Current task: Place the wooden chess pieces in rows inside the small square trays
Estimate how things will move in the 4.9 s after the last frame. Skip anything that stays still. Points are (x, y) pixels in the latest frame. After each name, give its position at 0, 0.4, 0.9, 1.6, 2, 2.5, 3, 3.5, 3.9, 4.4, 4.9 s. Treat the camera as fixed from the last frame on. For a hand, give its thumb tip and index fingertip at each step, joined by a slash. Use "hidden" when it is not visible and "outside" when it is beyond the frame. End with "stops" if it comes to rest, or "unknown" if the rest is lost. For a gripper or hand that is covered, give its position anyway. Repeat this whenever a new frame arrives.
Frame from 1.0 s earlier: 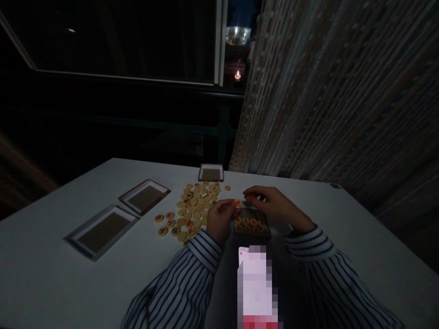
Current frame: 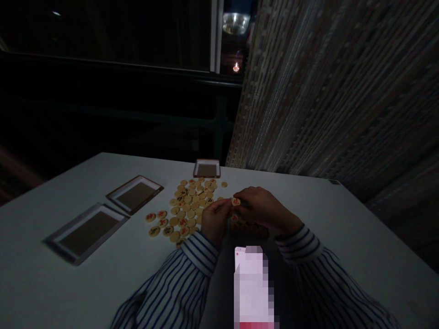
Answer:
round wooden chess piece with red character: (236, 202) (249, 201) (249, 209) (249, 211) stops
left hand: (232, 202)/(232, 201) (230, 205)/(231, 204) (230, 207)/(231, 205) (230, 207)/(231, 206) (231, 208)/(231, 206) (230, 207)/(231, 206) (230, 207)/(231, 207) (230, 207)/(231, 206) (228, 202)/(229, 201) (200, 190)/(201, 188) (160, 195)/(164, 192)
right hand: (239, 207)/(234, 198) (252, 204)/(248, 200) (252, 210)/(252, 211) (253, 210)/(251, 212) (255, 211)/(251, 213) (256, 211)/(252, 214) (259, 208)/(253, 209) (259, 203)/(254, 204) (254, 190)/(248, 184) (248, 194)/(242, 188) (230, 207)/(228, 208)

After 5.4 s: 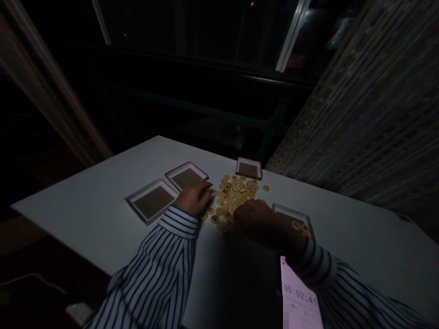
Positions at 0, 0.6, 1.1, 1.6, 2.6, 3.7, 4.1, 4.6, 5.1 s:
left hand: (211, 190)/(213, 186) (218, 195)/(221, 192) (220, 197)/(223, 194) (225, 201)/(227, 197) (241, 217)/(242, 209) (238, 210)/(235, 206) (217, 198)/(220, 195) (221, 214)/(222, 206) (222, 210)/(222, 204)
right hand: (239, 222)/(239, 221) (238, 229)/(240, 228) (241, 232)/(241, 231) (247, 227)/(242, 222) (248, 214)/(244, 211) (244, 222)/(242, 215) (246, 233)/(249, 233) (244, 230)/(244, 225) (242, 230)/(242, 222)

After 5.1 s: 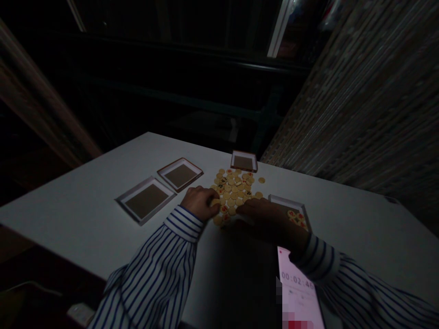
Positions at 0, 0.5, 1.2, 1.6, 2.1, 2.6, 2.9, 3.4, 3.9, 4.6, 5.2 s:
round wooden chess piece with dark character: (215, 203) (215, 185) (222, 188) (218, 191) hidden hidden hidden hidden hidden hidden hidden
round wooden chess piece with red character: hidden hidden hidden hidden hidden hidden hidden hidden (220, 194) (216, 203) (214, 205)
left hand: (218, 204)/(218, 198) (216, 182)/(215, 181) (216, 184)/(216, 184) (207, 176)/(207, 178) (195, 172)/(198, 175) (196, 173)/(198, 176) (195, 174)/(197, 175) (198, 181)/(198, 177) (217, 203)/(218, 191) (217, 207)/(219, 198) (215, 228)/(218, 219)
right hand: (239, 223)/(239, 215) (239, 214)/(237, 208) (217, 195)/(216, 186) (217, 195)/(215, 188) (215, 207)/(217, 206) (217, 208)/(216, 207) (217, 222)/(218, 220) (218, 221)/(218, 217) (223, 195)/(224, 196) (229, 194)/(231, 194) (238, 194)/(238, 195)

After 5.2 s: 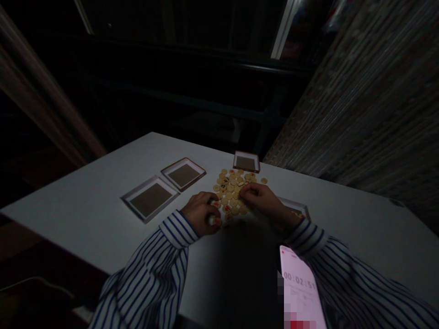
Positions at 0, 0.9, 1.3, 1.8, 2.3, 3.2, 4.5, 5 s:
round wooden chess piece with red character: (217, 205) (207, 198) (207, 198) (207, 198) (207, 198) hidden hidden hidden
round wooden chess piece with black character: (224, 185) hidden hidden (214, 187) (204, 187) (209, 181) stops
left hand: (217, 227)/(220, 219) (197, 188)/(197, 183) (196, 188)/(196, 184) (195, 188)/(196, 183) (192, 186)/(196, 183) (202, 190)/(203, 184) (211, 174)/(213, 170) (205, 183)/(208, 178)
right hand: (240, 194)/(241, 195) (223, 187)/(225, 187) (221, 188)/(226, 190) (217, 188)/(220, 188) (207, 188)/(208, 189) (224, 183)/(224, 182) (250, 187)/(246, 189) (224, 197)/(222, 197)

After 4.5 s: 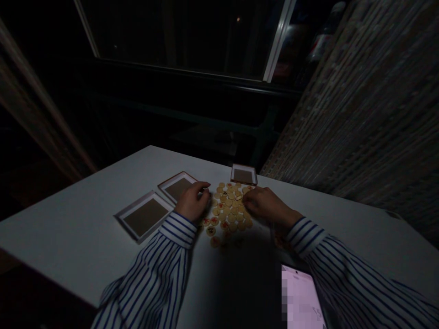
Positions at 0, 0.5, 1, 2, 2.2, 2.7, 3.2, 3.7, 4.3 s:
round wooden chess piece with red character: hidden hidden (215, 208) (215, 199) (214, 204) (215, 210) (214, 212) hidden hidden
left hand: (208, 189)/(211, 184) (202, 197)/(206, 192) (202, 196)/(206, 191) (216, 204)/(218, 196) (214, 207)/(217, 200) (215, 213)/(217, 209) (214, 214)/(215, 212) (216, 210)/(217, 204) (223, 205)/(222, 196)
right hand: (248, 202)/(244, 203) (222, 212)/(220, 211) (217, 211)/(214, 208) (218, 196)/(216, 197) (223, 198)/(222, 199) (235, 203)/(232, 203) (229, 204)/(228, 203) (227, 203)/(226, 200) (226, 196)/(224, 196)

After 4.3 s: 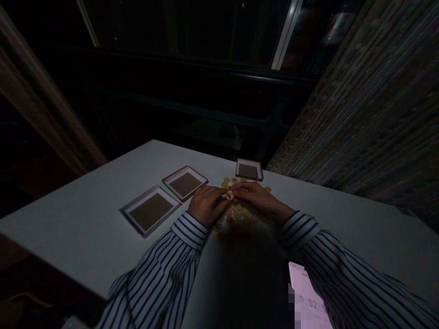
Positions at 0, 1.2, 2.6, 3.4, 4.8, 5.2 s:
round wooden chess piece with dark character: (230, 195) (256, 202) hidden hidden hidden hidden
left hand: (229, 201)/(227, 192) (234, 200)/(231, 197) (225, 197)/(224, 196) (246, 190)/(243, 188) (234, 190)/(235, 189) (234, 189)/(236, 189)
right hand: (232, 192)/(229, 192) (257, 209)/(254, 202) (246, 195)/(247, 195) (249, 189)/(243, 186) (253, 193)/(256, 192) (261, 188)/(258, 192)

